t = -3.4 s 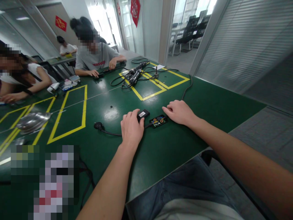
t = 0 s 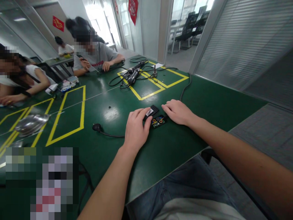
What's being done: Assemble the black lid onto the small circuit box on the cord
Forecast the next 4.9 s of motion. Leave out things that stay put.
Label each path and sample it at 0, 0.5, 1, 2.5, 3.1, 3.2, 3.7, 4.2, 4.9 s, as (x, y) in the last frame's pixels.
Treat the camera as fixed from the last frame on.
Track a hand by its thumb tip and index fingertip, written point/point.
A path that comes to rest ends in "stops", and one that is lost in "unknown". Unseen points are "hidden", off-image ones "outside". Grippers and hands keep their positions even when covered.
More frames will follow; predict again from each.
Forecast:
black plastic lid with white label: (151, 112) (158, 121) (141, 114) (141, 115) (158, 120) stops
left hand: (148, 117)/(150, 110) (156, 126)/(160, 118) (138, 118)/(138, 111) (142, 119)/(138, 113) (156, 125)/(158, 119) (155, 125)/(158, 119) (154, 127)/(155, 113) (154, 127)/(157, 117) (155, 128)/(158, 118)
right hand: (159, 107)/(165, 115) (157, 112)/(168, 115) (160, 106)/(165, 115) (159, 109)/(168, 116) (157, 108)/(166, 115) (157, 110)/(166, 116) stops

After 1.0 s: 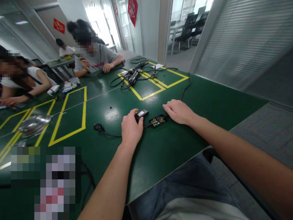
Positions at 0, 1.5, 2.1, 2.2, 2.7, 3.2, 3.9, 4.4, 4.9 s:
black plastic lid with white label: (142, 114) (142, 115) (159, 119) stops
left hand: (139, 118)/(139, 111) (144, 118)/(139, 112) (157, 125)/(159, 118) (157, 125)/(159, 118) (156, 126)/(156, 113) (156, 126)/(158, 116) (156, 128)/(159, 118) stops
right hand: (161, 106)/(167, 115) (160, 109)/(170, 115) (159, 108)/(167, 115) (158, 109)/(167, 115) stops

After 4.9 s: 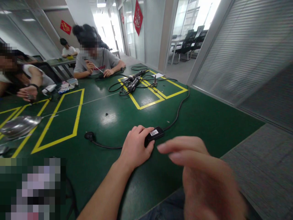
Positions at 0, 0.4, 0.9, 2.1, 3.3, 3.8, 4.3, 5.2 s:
black plastic lid with white label: (154, 133) (152, 134) (149, 127) (132, 125) stops
left hand: (151, 141)/(154, 131) (150, 139)/(151, 130) (146, 131)/(147, 126) (138, 128)/(135, 139) (139, 130)/(134, 140) (139, 130)/(134, 140) (140, 131)/(135, 141) (141, 130)/(135, 132)
right hand: (172, 192)/(165, 158) (153, 150)/(152, 130) (152, 147)/(157, 122) (158, 121)/(166, 129) unknown

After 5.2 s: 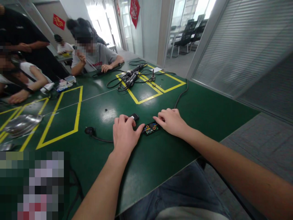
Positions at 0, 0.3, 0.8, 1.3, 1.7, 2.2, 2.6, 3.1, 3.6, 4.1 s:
black plastic lid with white label: (133, 118) (135, 118) (151, 126) (151, 125) (137, 118) (138, 118) (138, 118) (138, 118) (138, 118) (143, 116)
left hand: (140, 124)/(135, 126) (133, 122)/(134, 115) (149, 132)/(153, 123) (149, 132)/(152, 123) (134, 122)/(134, 117) (140, 125)/(136, 133) (140, 123)/(137, 131) (141, 125)/(138, 135) (142, 125)/(137, 134) (139, 122)/(140, 114)
right hand: (153, 117)/(161, 124) (153, 116)/(160, 123) (151, 118)/(157, 122) (151, 118)/(157, 122) (156, 112)/(160, 123) (154, 114)/(160, 124) (157, 113)/(165, 123) (155, 116)/(165, 125) (153, 116)/(164, 124) (155, 114)/(160, 121)

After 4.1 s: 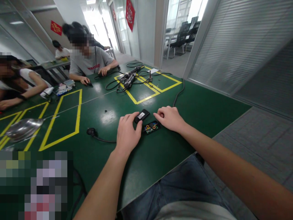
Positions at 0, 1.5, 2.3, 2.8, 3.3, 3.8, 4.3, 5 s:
black plastic lid with white label: (141, 116) (135, 118) (135, 118) (135, 118) (147, 126) (147, 125) (135, 119) (135, 119)
left hand: (138, 121)/(139, 114) (132, 123)/(131, 117) (136, 121)/(135, 132) (134, 123)/(133, 116) (144, 130)/(147, 125) (146, 131)/(147, 125) (132, 123)/(131, 116) (135, 121)/(133, 132)

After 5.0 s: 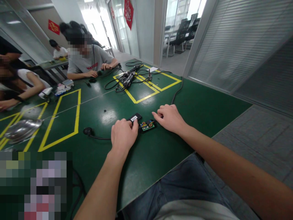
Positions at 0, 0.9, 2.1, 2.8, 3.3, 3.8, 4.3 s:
left hand: (134, 120)/(133, 132) (134, 119)/(134, 115) (132, 123)/(130, 112) (135, 120)/(133, 130) (137, 122)/(134, 129) (138, 123)/(135, 132) (135, 119)/(135, 113)

